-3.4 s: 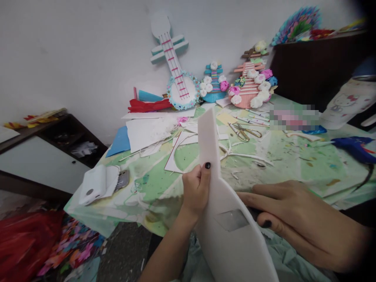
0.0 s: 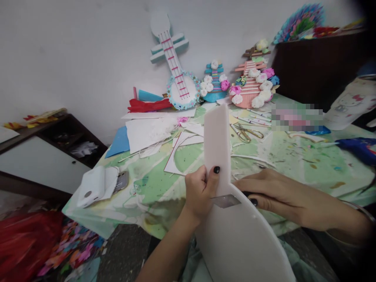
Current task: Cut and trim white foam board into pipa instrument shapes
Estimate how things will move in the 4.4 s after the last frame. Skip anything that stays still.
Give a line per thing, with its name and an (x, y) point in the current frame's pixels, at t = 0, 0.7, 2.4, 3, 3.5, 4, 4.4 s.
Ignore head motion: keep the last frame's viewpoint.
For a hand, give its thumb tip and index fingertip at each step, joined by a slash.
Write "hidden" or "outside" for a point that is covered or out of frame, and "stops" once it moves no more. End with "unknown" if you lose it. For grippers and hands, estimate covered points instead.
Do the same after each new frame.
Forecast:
white pipa-shaped foam board: (234, 223) (234, 223) (209, 184) (199, 191) (232, 163) (235, 167) (232, 164)
green utility knife: (250, 196) (250, 193) hidden (240, 168) (246, 185) (253, 187) (256, 186)
left hand: (215, 169)/(207, 186) (217, 167)/(209, 184) (174, 137)/(173, 156) (212, 167)/(213, 160) (227, 189)/(228, 172) stops
right hand: (249, 203)/(237, 206) (252, 200)/(229, 196) (270, 161)/(256, 165) (240, 169)/(230, 171) (241, 187)/(230, 180) (252, 189)/(237, 179) (258, 190)/(241, 177)

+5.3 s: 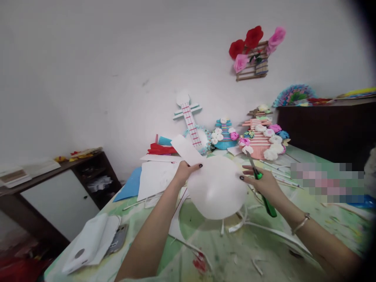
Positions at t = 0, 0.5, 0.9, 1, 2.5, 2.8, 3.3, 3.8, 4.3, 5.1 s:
white pipa-shaped foam board: (213, 184) (220, 170) (220, 170) (221, 172) (222, 169) (225, 160) (232, 169) stops
green utility knife: (261, 188) (256, 185) (257, 185) (258, 185) (263, 179) (247, 183) (245, 191) (246, 190) (247, 191) (244, 184)
left hand: (203, 164)/(201, 162) (205, 172)/(203, 166) (203, 169)/(201, 163) (204, 169)/(202, 164) (209, 167)/(208, 163) (218, 177)/(220, 168) (229, 189)/(234, 180) (230, 188)/(233, 185) (230, 188)/(232, 188) (228, 188)/(230, 182)
right hand: (242, 177)/(244, 168) (243, 176)/(248, 176) (244, 176)/(248, 177) (245, 175)/(248, 177) (251, 175)/(251, 171) (247, 184)/(242, 179) (238, 190)/(235, 186) (238, 189)/(234, 182) (239, 189)/(235, 183) (242, 186)/(237, 181)

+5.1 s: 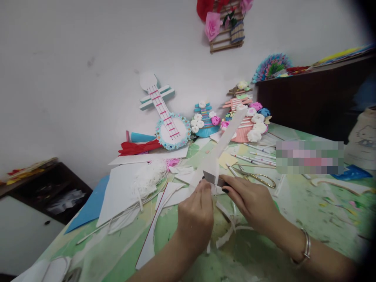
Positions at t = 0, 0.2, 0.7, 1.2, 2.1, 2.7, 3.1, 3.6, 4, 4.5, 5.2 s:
white pipa-shaped foam board: (209, 164) (210, 164) (212, 164) (206, 167) (207, 173) (208, 173) (208, 174) (209, 173) (209, 172) (211, 177) (209, 175)
green utility knife: (228, 184) (229, 184) (230, 184) (229, 180) (231, 177) (232, 175) (233, 175) (233, 175) (234, 174) (235, 174) (258, 171)
left hand: (208, 195)/(210, 185) (210, 195)/(212, 186) (211, 198)/(214, 187) (209, 197)/(212, 185) (208, 199)/(212, 185) (209, 201)/(215, 187) (211, 203)/(216, 189) (210, 201)/(215, 188) (209, 201)/(215, 187) (213, 205)/(218, 191) (221, 211)/(227, 194)
right hand: (226, 189)/(219, 180) (226, 188)/(219, 180) (227, 187)/(219, 180) (227, 183)/(219, 179) (228, 180)/(219, 174) (229, 176)/(220, 173) (230, 175)/(221, 172) (230, 175)/(220, 171) (231, 174)/(222, 170) (230, 174)/(222, 172) (239, 164)/(244, 173)

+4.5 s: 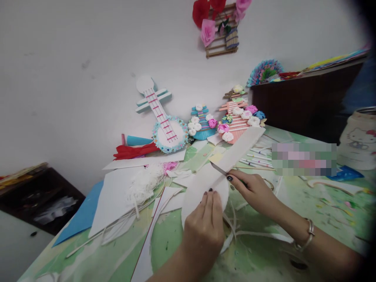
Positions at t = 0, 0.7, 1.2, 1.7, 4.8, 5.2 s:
white pipa-shaped foam board: (210, 181) (208, 179) (203, 174) (206, 170) (169, 277) (169, 281)
green utility knife: (234, 177) (257, 174) (255, 176) (257, 179) (243, 208) (243, 210)
left hand: (212, 211)/(217, 195) (221, 217)/(226, 198) (218, 209)/(226, 197) (220, 195)/(210, 173) (205, 213)/(212, 213) (208, 217)/(213, 216)
right hand: (229, 177)/(220, 176) (238, 167)/(243, 176) (240, 164)/(237, 173) (238, 171)/(236, 176) (223, 189)/(227, 206) (223, 191)/(229, 210)

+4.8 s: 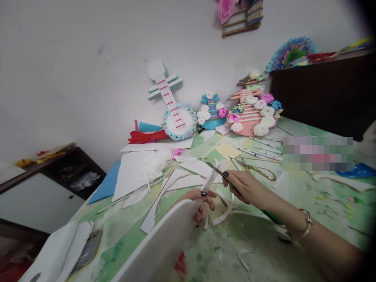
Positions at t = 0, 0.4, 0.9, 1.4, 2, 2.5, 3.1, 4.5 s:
white pipa-shaped foam board: (173, 233) (174, 234) (188, 234) (177, 232) (184, 235) (189, 238) (171, 237) (171, 240)
green utility knife: (241, 190) (240, 191) (241, 191) (240, 194) (240, 194) (239, 196) (239, 202) (238, 200)
right hand: (224, 172)/(226, 188) (224, 175)/(228, 191) (225, 178)/(231, 193) (224, 181)/(229, 194) (223, 181)/(229, 195) (223, 179)/(229, 194) (220, 180)/(228, 196) (220, 183)/(229, 196)

